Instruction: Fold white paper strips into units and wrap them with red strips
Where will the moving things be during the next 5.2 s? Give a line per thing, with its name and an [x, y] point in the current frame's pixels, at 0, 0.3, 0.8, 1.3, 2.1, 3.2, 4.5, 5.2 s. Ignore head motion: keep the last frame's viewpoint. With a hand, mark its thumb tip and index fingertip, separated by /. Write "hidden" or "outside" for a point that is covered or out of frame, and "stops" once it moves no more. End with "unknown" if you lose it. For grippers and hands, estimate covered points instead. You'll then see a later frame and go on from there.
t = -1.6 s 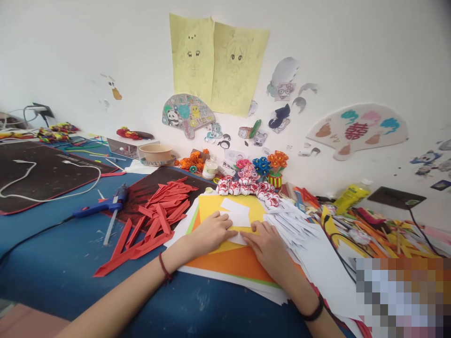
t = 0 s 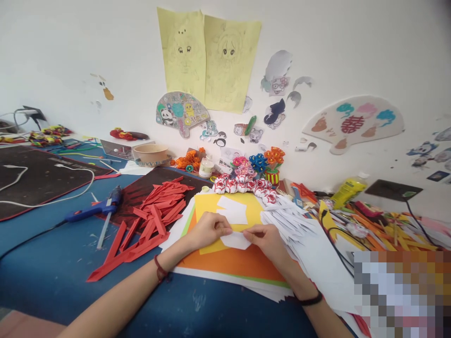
left hand: [233, 231]/[229, 233] [232, 230]/[231, 232] [226, 242]/[223, 243] [225, 235]/[223, 240] [224, 236]/[221, 238] [216, 242]/[226, 240] [233, 237]/[229, 233] [232, 244]/[228, 244]
right hand: [243, 233]/[241, 237] [244, 231]/[240, 228] [247, 244]/[243, 243] [245, 237]/[246, 242] [246, 235]/[247, 240] [246, 234]/[249, 241] [245, 239]/[243, 229] [249, 239]/[245, 246]

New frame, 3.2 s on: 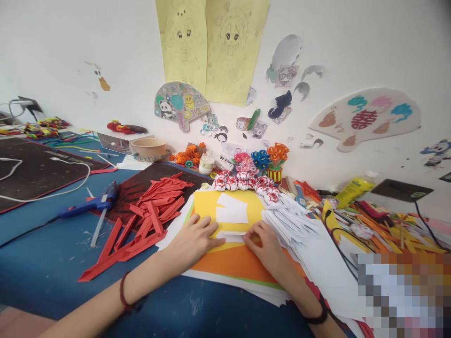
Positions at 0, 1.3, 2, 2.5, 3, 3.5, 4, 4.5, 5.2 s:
white paper strip: [232, 238] [238, 238] [237, 242] [240, 242] [242, 241] [245, 241] [243, 233] [242, 232] [290, 219]
left hand: [215, 242]/[225, 240] [233, 237]/[229, 233] [232, 245]/[228, 244] [235, 243]/[230, 245] [234, 236]/[234, 242] [232, 234]/[234, 242] [231, 227]/[231, 233] [229, 223]/[228, 229] [228, 223]/[224, 219]
right hand: [246, 234]/[249, 241] [245, 240]/[244, 228] [250, 239]/[246, 247] [249, 242]/[246, 248] [246, 239]/[248, 248] [254, 239]/[250, 242] [254, 235]/[254, 236] [254, 236]/[254, 235] [288, 220]/[286, 210]

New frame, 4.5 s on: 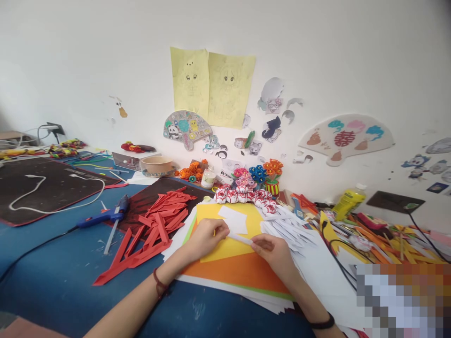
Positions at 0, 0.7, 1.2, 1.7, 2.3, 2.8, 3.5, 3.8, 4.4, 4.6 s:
white paper strip: [241, 239] [284, 227] hidden hidden hidden hidden hidden hidden hidden hidden
white paper strip: [235, 225] [234, 227] [239, 213] [242, 219] [245, 219] [235, 227] [236, 230] [236, 230] [233, 241] [233, 242]
left hand: [229, 231]/[228, 237] [228, 232]/[224, 229] [230, 213]/[229, 220] [233, 221]/[238, 213] [239, 227]/[243, 219] [240, 222]/[236, 228] [244, 227]/[237, 234] [245, 227]/[237, 233] [240, 219]/[237, 223] [239, 219]/[234, 225]
right hand: [252, 243]/[252, 243] [282, 228]/[281, 219] [245, 221]/[243, 217] [244, 218]/[243, 221] [248, 216]/[241, 224] [241, 221]/[241, 225] [244, 221]/[242, 230] [244, 221]/[242, 230] [240, 226]/[241, 238] [240, 227]/[241, 239]

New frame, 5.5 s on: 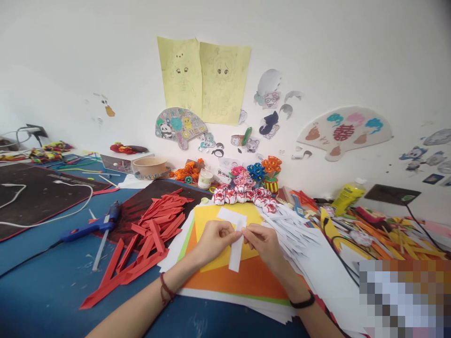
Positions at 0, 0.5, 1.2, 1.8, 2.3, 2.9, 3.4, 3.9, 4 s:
white paper strip: [237, 248] [239, 238] [247, 226] [237, 237] [237, 245] [244, 244] [245, 249] stops
left hand: [242, 232]/[228, 242] [244, 238]/[226, 246] [243, 234]/[239, 245] [234, 222]/[235, 226] [231, 227]/[234, 227] [237, 225]/[235, 227] [237, 227]/[233, 230] stops
right hand: [244, 230]/[248, 246] [247, 226]/[247, 240] [256, 220]/[248, 223] [238, 234]/[234, 232] [237, 232]/[250, 249] [242, 231]/[257, 247] [238, 235]/[242, 245] [239, 234]/[251, 248] [238, 235]/[254, 248]

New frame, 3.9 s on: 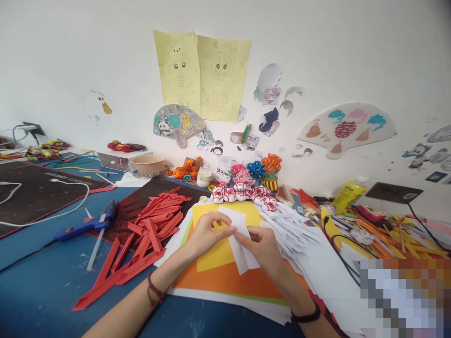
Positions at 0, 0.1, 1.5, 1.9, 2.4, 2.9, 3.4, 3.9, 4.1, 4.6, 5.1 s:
white paper strip: [244, 249] [243, 250] [243, 248] [245, 246] [247, 247] [242, 219] [243, 215] [240, 216] [237, 216] [247, 213] [247, 218]
left hand: [236, 226]/[232, 229] [235, 227]/[232, 230] [234, 223]/[233, 232] [236, 225]/[229, 238] [235, 227]/[231, 240] [232, 218]/[227, 222] [242, 235]/[239, 238] [227, 232]/[237, 235] [231, 230]/[235, 233] [235, 224]/[234, 229] [233, 223]/[234, 233]
right hand: [237, 233]/[249, 247] [236, 235]/[252, 247] [236, 232]/[248, 247] [238, 231]/[249, 246] [242, 229]/[251, 243] [245, 221]/[248, 210] [243, 224]/[243, 233] [243, 227]/[244, 233] [242, 227]/[241, 232] [240, 228]/[236, 222] [238, 231]/[235, 227]

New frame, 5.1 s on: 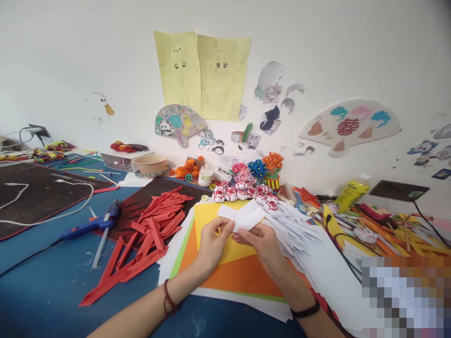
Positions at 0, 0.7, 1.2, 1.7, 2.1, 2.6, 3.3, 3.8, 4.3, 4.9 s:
white paper strip: [248, 217] [250, 219] [251, 219] [249, 220] [250, 225] [236, 241] [238, 246] [239, 257] stops
left hand: [234, 222]/[235, 231] [237, 223]/[236, 234] [239, 228]/[238, 244] [237, 227]/[234, 241] [237, 227]/[234, 244] [233, 224]/[232, 227] [236, 225]/[234, 229] [240, 237]/[233, 236] [239, 233]/[234, 236] [237, 232]/[234, 239]
right hand: [239, 229]/[237, 225] [241, 229]/[239, 231] [243, 231]/[241, 234] [241, 233]/[240, 236] [248, 222]/[244, 223] [236, 233]/[233, 239] [235, 237]/[240, 248] [233, 241]/[242, 253] stops

